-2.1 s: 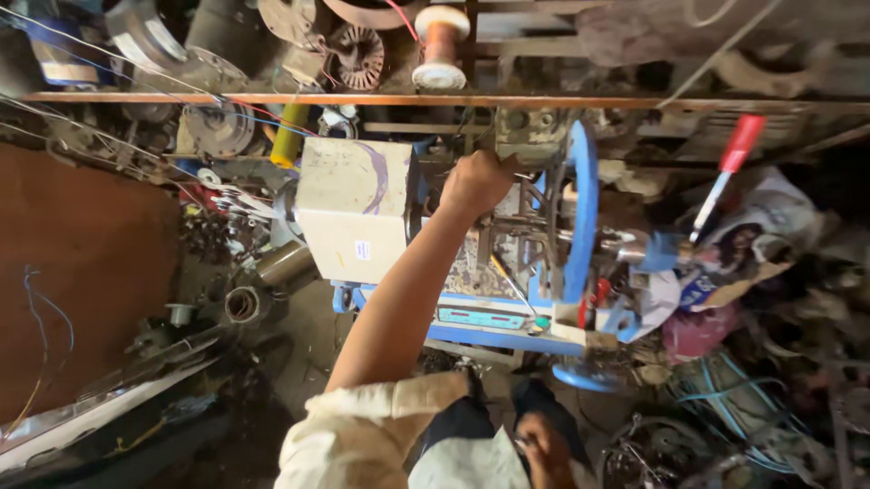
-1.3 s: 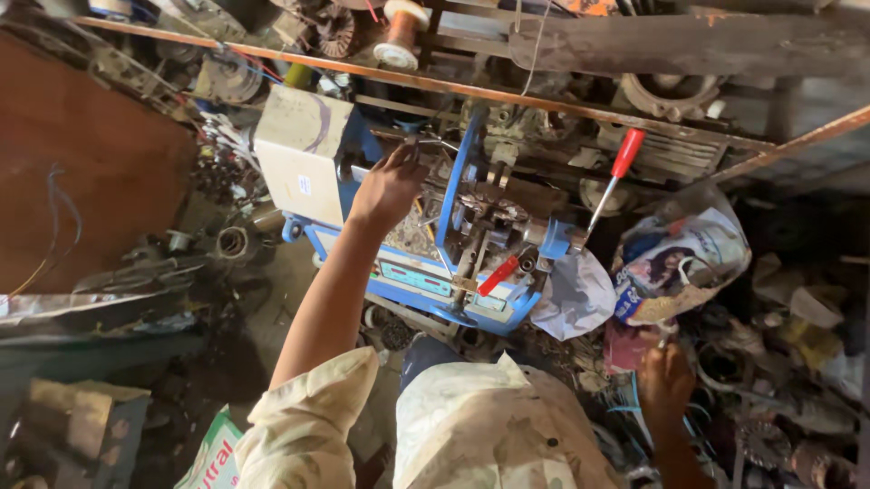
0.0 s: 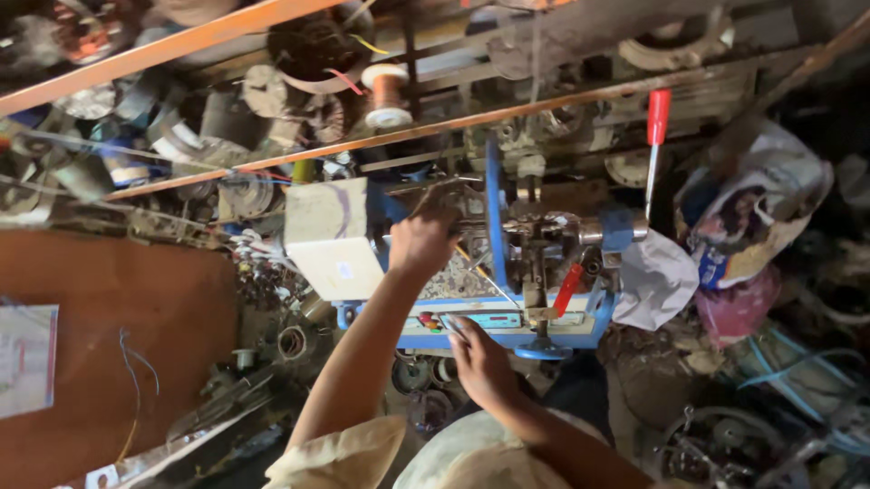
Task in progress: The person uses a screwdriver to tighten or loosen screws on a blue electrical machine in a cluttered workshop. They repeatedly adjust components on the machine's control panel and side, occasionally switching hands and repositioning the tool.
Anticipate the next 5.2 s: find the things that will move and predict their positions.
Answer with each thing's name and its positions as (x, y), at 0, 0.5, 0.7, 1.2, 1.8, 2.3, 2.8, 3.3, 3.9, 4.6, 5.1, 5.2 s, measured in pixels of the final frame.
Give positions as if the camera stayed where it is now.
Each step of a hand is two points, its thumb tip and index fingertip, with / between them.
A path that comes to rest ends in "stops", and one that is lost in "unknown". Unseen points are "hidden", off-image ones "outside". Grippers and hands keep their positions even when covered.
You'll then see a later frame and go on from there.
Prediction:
small silver wrench: (450, 326) (456, 302) (459, 292) (465, 269) (468, 259) (472, 275) stops
steel lever with red grip: (655, 152) (655, 152) (655, 152) (655, 152) (655, 152) (655, 152) (655, 152) (656, 159) (675, 182) (657, 160) stops
dark metal clamp bar: (430, 208) (437, 199) (441, 199) (440, 201) (439, 210) (437, 211) (437, 216) (434, 221) (434, 213) (436, 216) (436, 223) (432, 228)
left hand: (459, 237)/(456, 219) (453, 245)/(455, 222) (452, 247)/(455, 225) (454, 237)/(456, 226) (457, 235)/(459, 224) (455, 232)/(461, 222) (449, 235)/(460, 222) (450, 236)/(460, 232) (448, 232)/(461, 226) (456, 232)/(461, 226) (462, 241)/(451, 205) (447, 256)/(427, 229)
right hand: (454, 338)/(457, 323) (461, 282)/(453, 280) (456, 279)/(451, 275) (460, 281)/(460, 275) (451, 275)/(449, 251) (488, 382)/(477, 357) (696, 228)/(691, 221) (647, 100)/(653, 111) (674, 135)/(683, 143) (641, 100)/(648, 98) (647, 163)/(665, 148) (673, 219)/(685, 212)

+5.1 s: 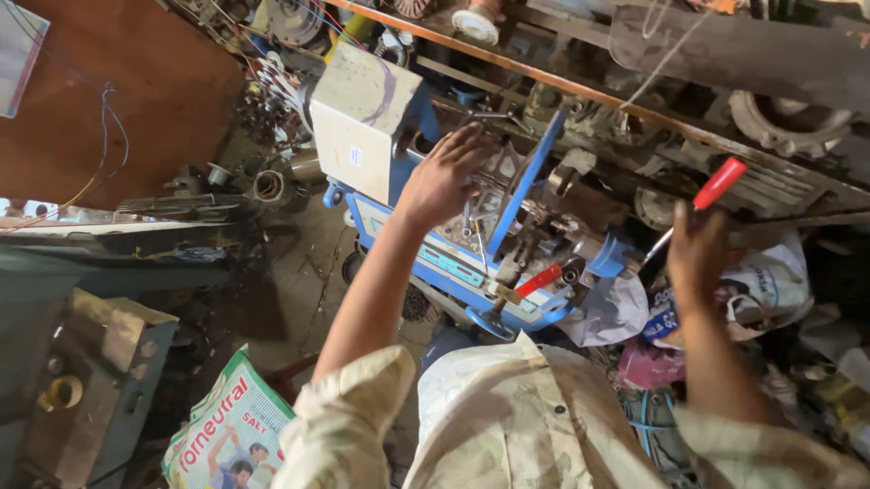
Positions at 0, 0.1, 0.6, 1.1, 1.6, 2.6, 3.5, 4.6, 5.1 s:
small silver wrench: (468, 219) (468, 219) (468, 219) (463, 222) (459, 224) (459, 220) (433, 259) (474, 212) (458, 231)
left hand: (477, 185)/(488, 147) (456, 192)/(453, 157) (453, 188)/(451, 166) (494, 151)/(500, 111) (493, 155)/(499, 115) (496, 151)/(491, 131) (493, 149)/(486, 134) (492, 151)/(482, 129) (492, 147)/(483, 123)
right hand: (681, 210)/(706, 206) (667, 271)/(679, 271) (477, 344)/(482, 327) (469, 223)/(481, 207) (459, 236)/(471, 231) (467, 219)/(462, 218) (456, 242)/(437, 247) (475, 203)/(470, 203) (474, 221)/(458, 229)

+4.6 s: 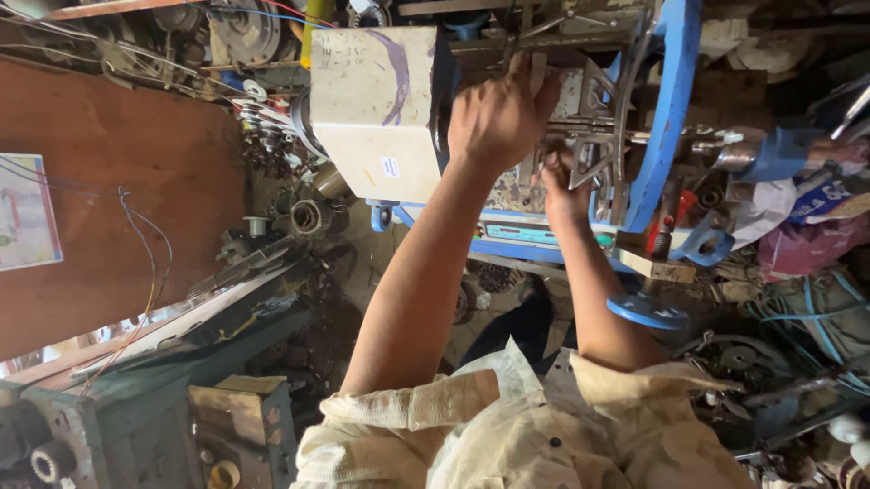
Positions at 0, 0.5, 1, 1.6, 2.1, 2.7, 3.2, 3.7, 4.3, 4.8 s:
small silver wrench: (551, 163) (544, 196) (551, 156) (555, 167) (552, 168) (557, 172) (556, 179) (556, 175) (556, 181) (551, 170)
dark metal clamp bar: (534, 115) (530, 105) (534, 108) (538, 107) (556, 104) hidden hidden hidden hidden hidden
left hand: (555, 77)/(525, 55) (552, 73)/(526, 46) (551, 79)/(528, 50) (557, 76)/(532, 40) (563, 57)/(539, 58) (553, 58)/(545, 56) (564, 58)/(539, 50) (557, 48)/(542, 46) (548, 46)/(533, 49) (558, 39)/(535, 41)
right hand: (546, 152)/(538, 153) (554, 175)/(539, 193) (550, 143)/(541, 144) (554, 168)/(544, 174) (552, 171)/(536, 168) (555, 174)/(542, 175) (560, 183)/(536, 188) (554, 177)/(543, 178) (552, 180)/(542, 173) (554, 173)/(536, 194)

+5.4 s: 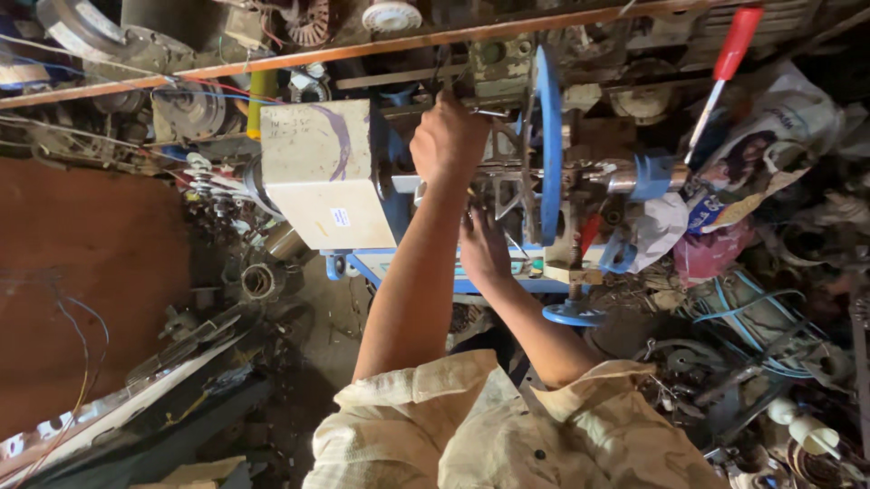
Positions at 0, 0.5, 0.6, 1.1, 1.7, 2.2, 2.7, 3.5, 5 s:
red-handled screwdriver: (591, 228) (591, 228) (591, 228) (591, 228) (591, 228) hidden hidden hidden (593, 320)
left hand: (479, 108)/(456, 106) (461, 101)/(446, 107) (462, 104)/(444, 111) (446, 228)/(434, 221) (512, 402)/(505, 404) (426, 399)/(420, 396) (389, 417)/(386, 415) (444, 418)/(441, 413) (390, 229)/(390, 220)
right hand: (467, 227)/(464, 195) (595, 346)/(576, 325) (642, 321)/(625, 297) (689, 98)/(680, 66) (656, 209)/(649, 187) (597, 227)/(613, 215) (610, 238)/(618, 237) (587, 240)/(600, 233) (596, 298)/(615, 288)

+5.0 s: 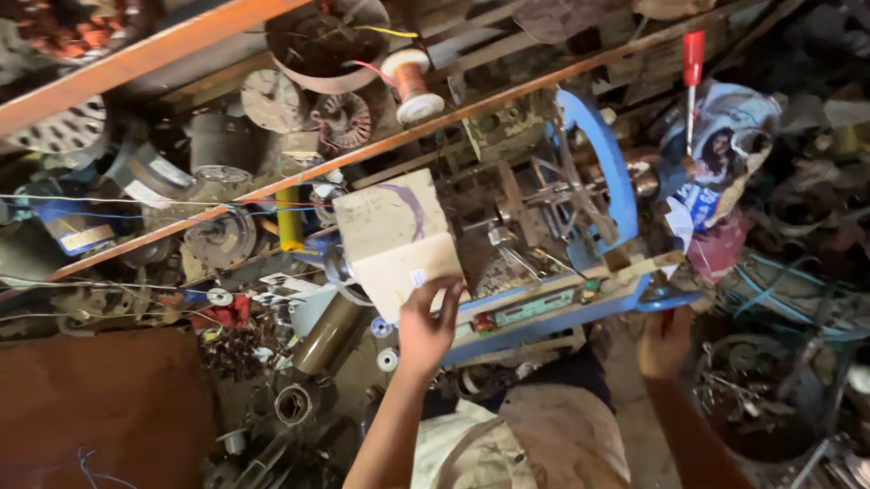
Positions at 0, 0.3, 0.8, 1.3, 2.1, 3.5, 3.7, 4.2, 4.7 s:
red-handled screwdriver: (667, 321) (650, 400) (586, 279) (568, 267) (573, 268) (574, 272) (578, 269) (579, 268) (569, 294)
left hand: (457, 287)/(453, 279) (540, 217)/(535, 187) (526, 197)/(534, 180) (536, 201)/(540, 178) (533, 201)/(542, 181) (540, 207)/(540, 192) (543, 208)/(539, 189) (539, 207)/(540, 185) (529, 192)/(541, 164)
right hand: (654, 304)/(667, 289) (628, 428)/(633, 397) (579, 309)/(595, 274) (570, 293)/(577, 265) (578, 286)/(570, 265) (576, 292)/(574, 270) (573, 292)/(588, 257) (579, 282)/(592, 260) (567, 301)/(573, 288)

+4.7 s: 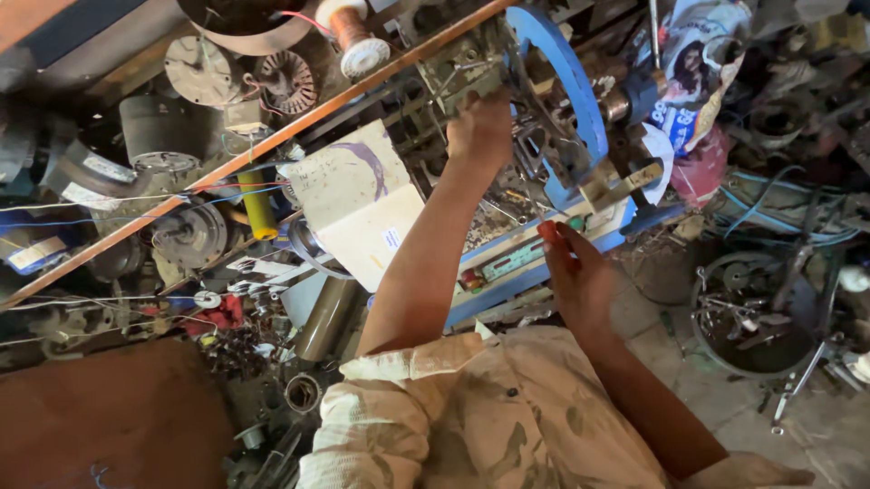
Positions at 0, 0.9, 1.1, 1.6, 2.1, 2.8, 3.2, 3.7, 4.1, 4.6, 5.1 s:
red-handled screwdriver: (546, 228) (547, 208) (545, 209) (548, 209) (543, 209) (552, 205) (550, 206) (549, 201) (558, 270) (572, 309) (612, 263)
left hand: (495, 133)/(503, 101) (490, 137)/(497, 100) (489, 140)/(496, 95) (489, 140)/(494, 102) (492, 145)/(492, 100) (493, 135)/(497, 113) (496, 135)/(500, 112) (494, 141)/(499, 110) (494, 142)/(500, 112) (498, 146)/(498, 107) (536, 226)/(524, 207)
right hand: (547, 238)/(552, 224) (545, 229)/(555, 199) (545, 230)/(555, 200) (546, 228)/(557, 199) (543, 212)/(539, 202) (546, 217)/(562, 193) (553, 214)/(556, 203) (542, 205)/(564, 194) (544, 280)/(556, 273) (561, 313)/(570, 309) (610, 255)/(615, 253)

